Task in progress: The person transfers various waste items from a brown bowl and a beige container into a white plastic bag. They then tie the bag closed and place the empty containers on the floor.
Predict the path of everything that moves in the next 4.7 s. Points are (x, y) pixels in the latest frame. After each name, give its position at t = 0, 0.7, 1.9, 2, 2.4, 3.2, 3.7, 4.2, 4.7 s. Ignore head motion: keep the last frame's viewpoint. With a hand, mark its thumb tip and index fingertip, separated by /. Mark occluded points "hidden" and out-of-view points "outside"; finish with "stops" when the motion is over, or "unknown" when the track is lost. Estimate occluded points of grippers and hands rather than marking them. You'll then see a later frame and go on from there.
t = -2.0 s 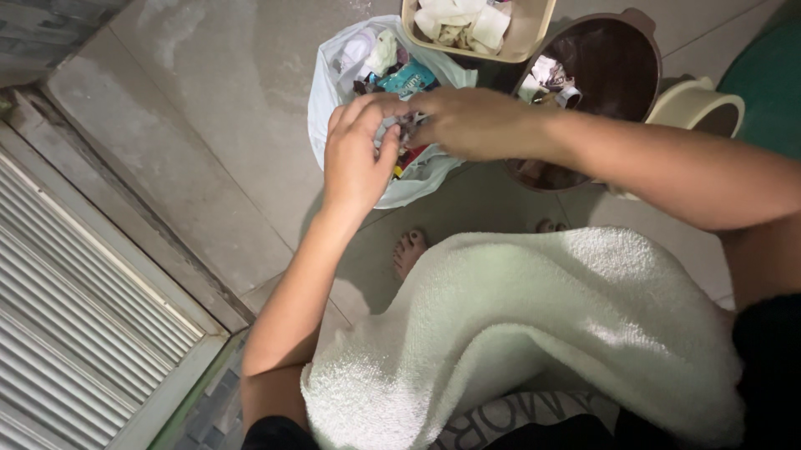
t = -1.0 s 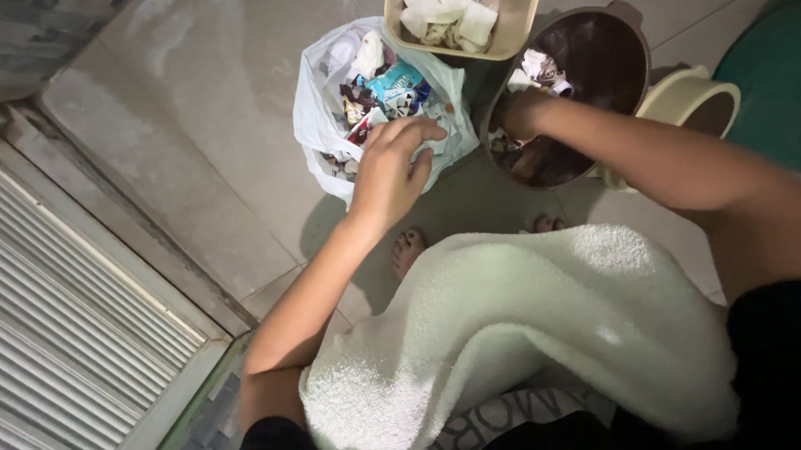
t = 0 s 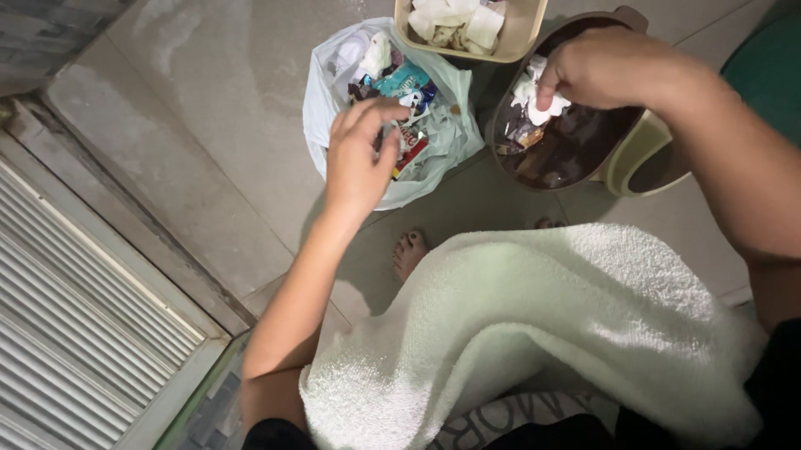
crumpled white paper: (541, 95) (387, 132) hidden hidden hidden hidden hidden hidden hidden
crumpled pale green tissue: hidden hidden hidden hidden hidden (498, 83) (379, 79) (383, 95) (383, 95)
left hand: (394, 132)/(401, 112) (371, 129)/(372, 104) (407, 146)/(415, 123) (408, 146)/(414, 122) (403, 144)/(410, 120) (373, 131)/(376, 108) (365, 129)/(364, 105) (370, 131)/(371, 107) (411, 146)/(417, 122)
right hand: (560, 95)/(544, 103) (424, 92)/(394, 89) (533, 113)/(522, 96) (531, 115)/(520, 102) (552, 103)/(534, 98) (537, 91)/(509, 83) (403, 96)/(380, 85) (420, 89)/(388, 83) (548, 119)/(535, 103)

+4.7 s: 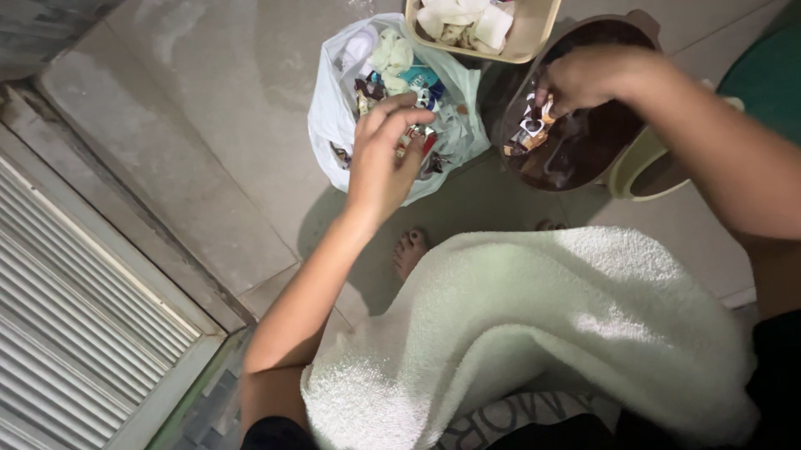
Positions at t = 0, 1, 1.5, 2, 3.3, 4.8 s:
brown, white and orange wrappers: (531, 129) (531, 129) (552, 115) (571, 112) (408, 108) (408, 108)
left hand: (419, 142)/(427, 118) (422, 151)/(431, 128) (416, 149)/(427, 126) (392, 130)/(398, 107) (387, 137)/(393, 113) (419, 148)/(431, 123)
right hand: (554, 120)/(540, 103) (539, 121)/(539, 104) (546, 108)/(544, 94) (559, 95)/(548, 74) (500, 99)/(496, 88) (532, 86)/(542, 71)

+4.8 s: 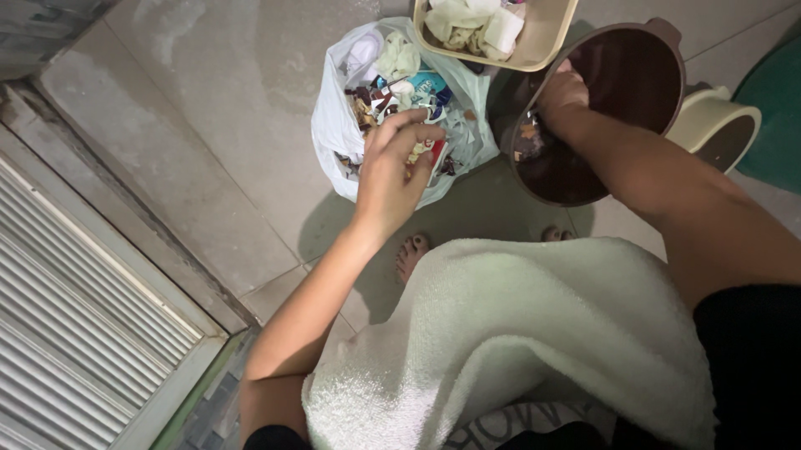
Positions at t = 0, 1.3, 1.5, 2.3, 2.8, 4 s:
round orange food scrap: hidden (442, 134) (393, 145) (397, 158) (399, 166) (399, 166)
left hand: (426, 157)/(439, 132) (377, 138)/(381, 113) (373, 140)/(377, 117) (412, 152)/(424, 130) (481, 181)/(500, 149) (480, 188)/(494, 149)
right hand: (541, 86)/(552, 70) (457, 129)/(432, 113) (395, 141)/(381, 123) (575, 115)/(568, 101) (533, 99)/(530, 77) (537, 113)/(548, 94)

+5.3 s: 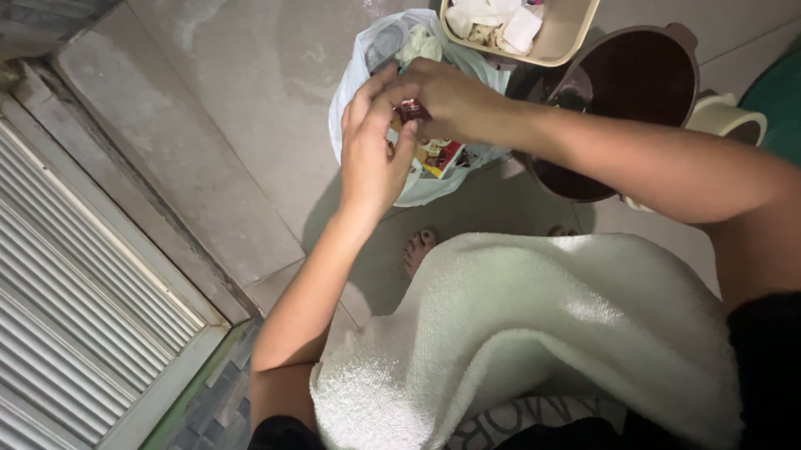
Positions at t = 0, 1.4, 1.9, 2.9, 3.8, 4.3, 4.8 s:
dark red and white wrapper: (411, 111) (408, 91) stops
small orange peel scrap: hidden hidden hidden hidden (548, 128) (463, 129) (429, 122)
left hand: (411, 124)/(411, 88) (505, 210)/(534, 166) (505, 212)/(533, 167) (536, 177)/(519, 125) (499, 165)/(510, 130) (421, 118)/(431, 83) (416, 107)/(421, 76)
right hand: (415, 133)/(392, 107) (534, 152)/(534, 138) (523, 159)/(529, 147) (507, 157)/(513, 156) (558, 126)/(547, 117) (476, 133)/(461, 117) (451, 128)/(427, 126)

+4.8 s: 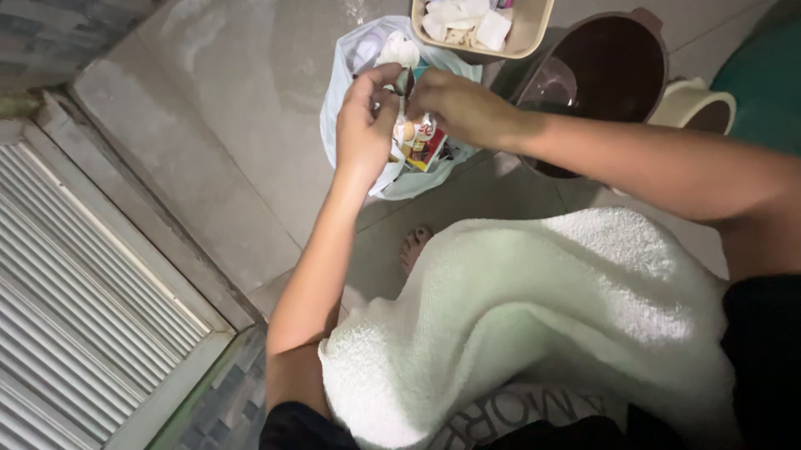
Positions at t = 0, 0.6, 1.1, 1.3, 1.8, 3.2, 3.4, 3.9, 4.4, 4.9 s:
brown oval bin: (591, 93) (591, 93) (590, 97) (654, 77) outside outside (677, 25) (625, 71) (582, 94) (585, 101)
left hand: (394, 98)/(396, 69) (454, 109)/(465, 84) (522, 126)/(521, 95) (556, 122)/(558, 82) (512, 52)/outside (495, 22)/outside (553, 62)/outside (543, 122)/(552, 55) (518, 137)/(518, 81) (640, 211)/(664, 163)
right hand: (429, 117)/(407, 116) (650, 79)/(693, 40) (622, 130)/(617, 141) (697, 103)/(687, 121) (704, 23)/outside outside (760, 38)/(777, 44) (675, 104)/(675, 113) (632, 122)/(629, 125) (720, 146)/(721, 145)

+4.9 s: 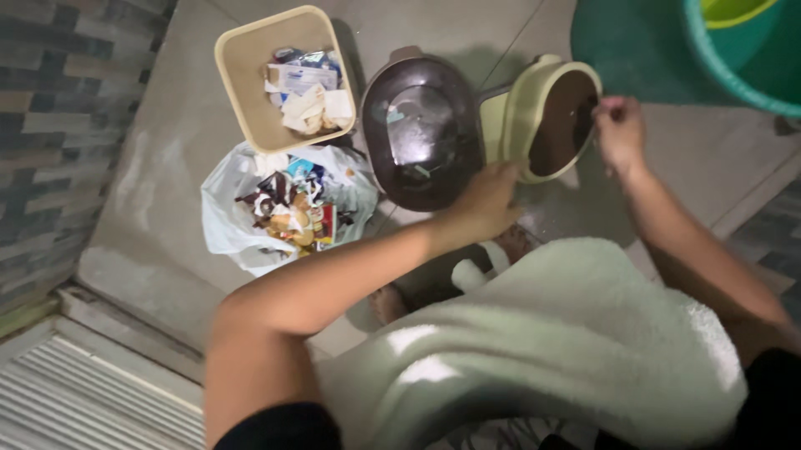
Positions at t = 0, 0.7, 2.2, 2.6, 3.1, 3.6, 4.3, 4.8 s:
brown oval bin: (421, 131) (421, 131) (421, 131) (425, 150) (442, 141) (341, 280) outside (313, 437)
cream-rimmed brown bin lid: (557, 121) (564, 123) (423, 128) (426, 127) (444, 118) (306, 191) outside (298, 441)
left hand: (518, 209)/(520, 157) (546, 155)/(521, 111) (382, 141)/(364, 134) (382, 144)/(362, 137) (419, 179)/(408, 173) (275, 306)/(237, 259) outside (339, 448)/(340, 446)
right hand: (598, 102)/(603, 97) (600, 117)/(596, 120) (473, 134)/(482, 110) (477, 135)/(491, 97) (507, 118)/(504, 114) (491, 326)/(434, 201) outside outside

